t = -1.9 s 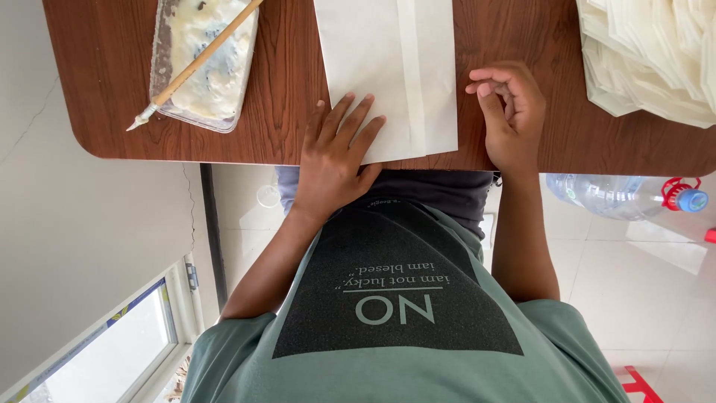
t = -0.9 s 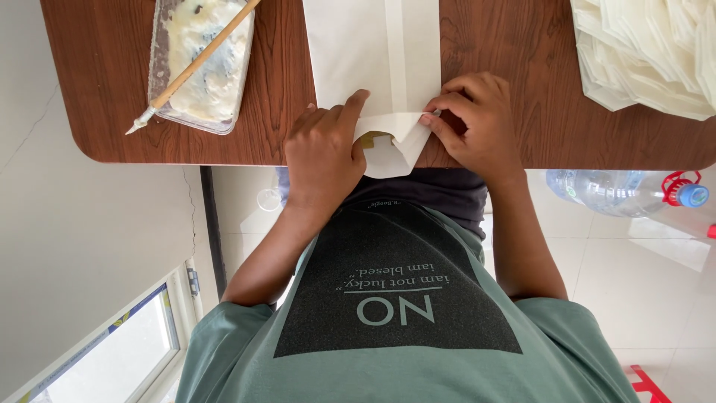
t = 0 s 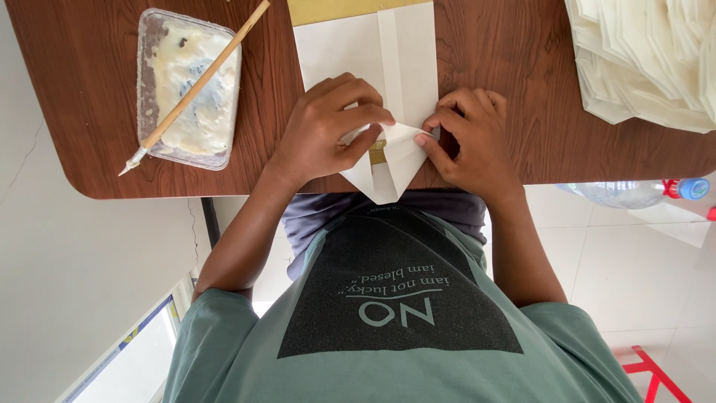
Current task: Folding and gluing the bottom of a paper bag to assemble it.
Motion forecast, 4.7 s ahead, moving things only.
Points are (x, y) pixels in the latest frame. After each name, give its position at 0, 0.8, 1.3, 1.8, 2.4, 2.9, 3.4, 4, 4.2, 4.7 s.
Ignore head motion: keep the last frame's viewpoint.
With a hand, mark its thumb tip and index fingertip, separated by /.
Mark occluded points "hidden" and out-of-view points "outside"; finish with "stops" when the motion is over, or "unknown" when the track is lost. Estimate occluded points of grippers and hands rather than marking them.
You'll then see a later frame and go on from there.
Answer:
left hand: (379, 119)/(393, 123) (380, 143)/(382, 97) (364, 128)/(362, 131) (362, 109)/(363, 115) (356, 95)/(353, 97) (361, 111)/(357, 83) (373, 87)/(361, 95) (370, 85)/(358, 89) (369, 84)/(356, 86) (371, 107)/(357, 103)
right hand: (420, 132)/(432, 135) (396, 119)/(407, 134) (383, 120)/(393, 130) (377, 107)/(385, 118) (370, 93)/(382, 98) (379, 95)/(384, 98) (384, 128)/(392, 106) (393, 203)/(374, 176) (392, 232)/(385, 211) (389, 119)/(389, 105)

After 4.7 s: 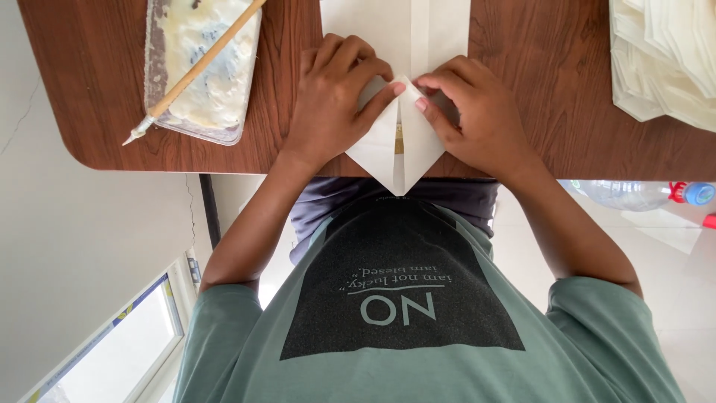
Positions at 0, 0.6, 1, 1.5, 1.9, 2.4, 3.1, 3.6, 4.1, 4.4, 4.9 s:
left hand: (403, 84)/(386, 80) (382, 105)/(369, 104) (374, 116)/(355, 111) (369, 111)/(363, 108) (366, 107)/(371, 112) (365, 110)/(369, 118) (366, 121)/(381, 131) (378, 144)/(388, 137) (373, 153)/(390, 145) (371, 152)/(393, 142) (370, 150)/(400, 140)
right hand: (418, 100)/(419, 84) (422, 96)/(428, 102) (430, 113)/(434, 109) (436, 107)/(434, 109) (438, 108)/(423, 105) (407, 130)/(407, 139) (411, 141)/(404, 144) (410, 175)/(401, 147) (408, 177)/(398, 149) (410, 180)/(400, 153) (412, 180)/(403, 157)

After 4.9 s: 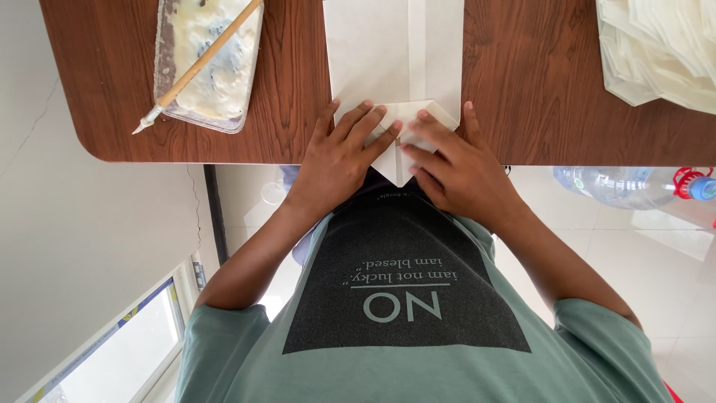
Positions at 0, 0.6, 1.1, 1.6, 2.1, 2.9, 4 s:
left hand: (369, 136)/(398, 126) (367, 137)/(396, 144) (368, 134)/(397, 112) (368, 137)/(398, 114) (365, 141)/(377, 140) (371, 98)/(381, 89) (383, 89)/(399, 48)
right hand: (411, 166)/(401, 144) (415, 156)/(401, 141) (409, 151)/(398, 125) (408, 150)/(395, 123) (426, 142)/(422, 133) (413, 102)/(416, 89) (419, 94)/(399, 63)

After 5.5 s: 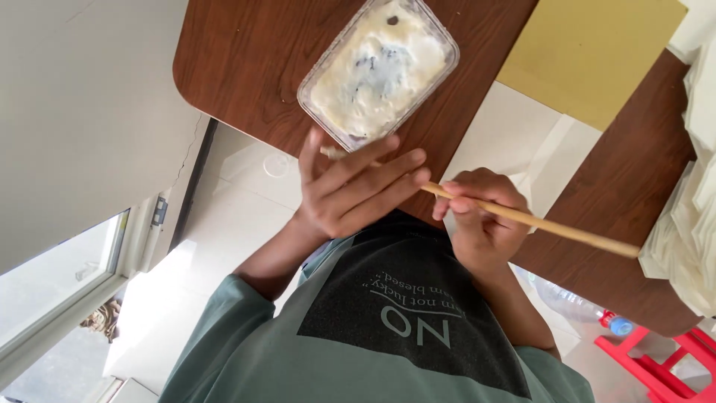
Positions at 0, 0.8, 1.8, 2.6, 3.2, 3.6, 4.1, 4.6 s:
wooden glue brush: (481, 205) (481, 199) (459, 191) (486, 219) (520, 144) (618, 216) (615, 288) (519, 302)
left hand: (422, 166)/(423, 174) (403, 154)/(317, 70) (400, 147)/(300, 70) (399, 157)/(304, 80) (392, 157)/(314, 81) (419, 219)/(404, 176) (525, 221)/(562, 179) (523, 219)/(560, 162)
right hand: (458, 199)/(448, 187) (440, 162)/(453, 160) (412, 153)/(416, 142) (447, 190)/(449, 180) (539, 136)/(525, 141) (704, 240)/(659, 223) (663, 301)/(636, 276) (544, 278)/(539, 259)

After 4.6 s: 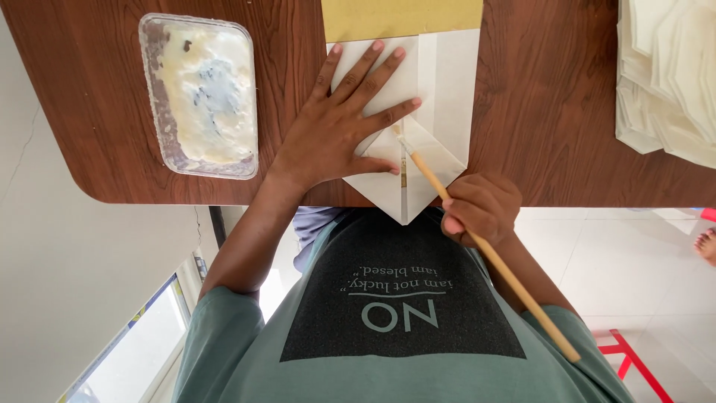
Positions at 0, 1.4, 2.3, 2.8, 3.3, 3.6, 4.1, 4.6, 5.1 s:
wooden glue brush: (483, 244) (473, 247) (474, 242) (504, 232) (489, 233) (557, 234) (524, 227) (558, 107) (516, 227)
left hand: (409, 175)/(426, 96) (401, 176)/(418, 96) (403, 177)/(417, 95) (402, 178)/(416, 98) (399, 183)/(414, 99) (402, 183)/(418, 111) (403, 179)/(410, 116) (403, 177)/(407, 110) (403, 177)/(406, 111)
right hand: (447, 228)/(451, 205) (439, 233)/(440, 211) (443, 225)/(439, 204) (467, 219)/(453, 198) (457, 216)/(457, 195) (528, 222)/(519, 199) (486, 211)/(477, 197) (510, 110)/(492, 106) (489, 218)/(481, 196)

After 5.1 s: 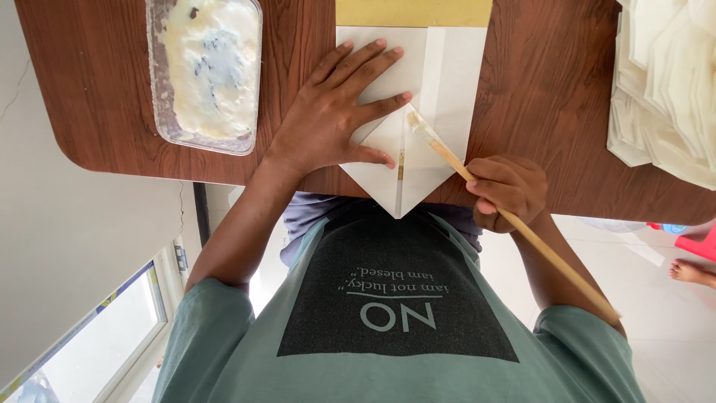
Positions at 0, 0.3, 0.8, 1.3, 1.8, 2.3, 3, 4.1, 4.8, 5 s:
wooden glue brush: (512, 218) (568, 147) (537, 208) (582, 152) (586, 184) (588, 137) (594, 113) (466, 184) (466, 158) (313, 102)
left hand: (402, 164)/(412, 96) (403, 164)/(410, 98) (401, 165)/(412, 96) (401, 164)/(410, 98) (402, 164)/(412, 82) (402, 162)/(411, 82) (403, 163)/(411, 81) (399, 169)/(410, 83) (344, 160)/(351, 145) (227, 161)/(227, 136)
right hand: (486, 207)/(479, 187) (558, 143)/(535, 131) (503, 199)/(487, 173) (559, 151)/(530, 146) (536, 171)/(515, 153) (559, 130)/(539, 115) (540, 111)/(515, 111) (467, 189)/(458, 183) (438, 158)/(421, 140) (345, 73)/(354, 70)

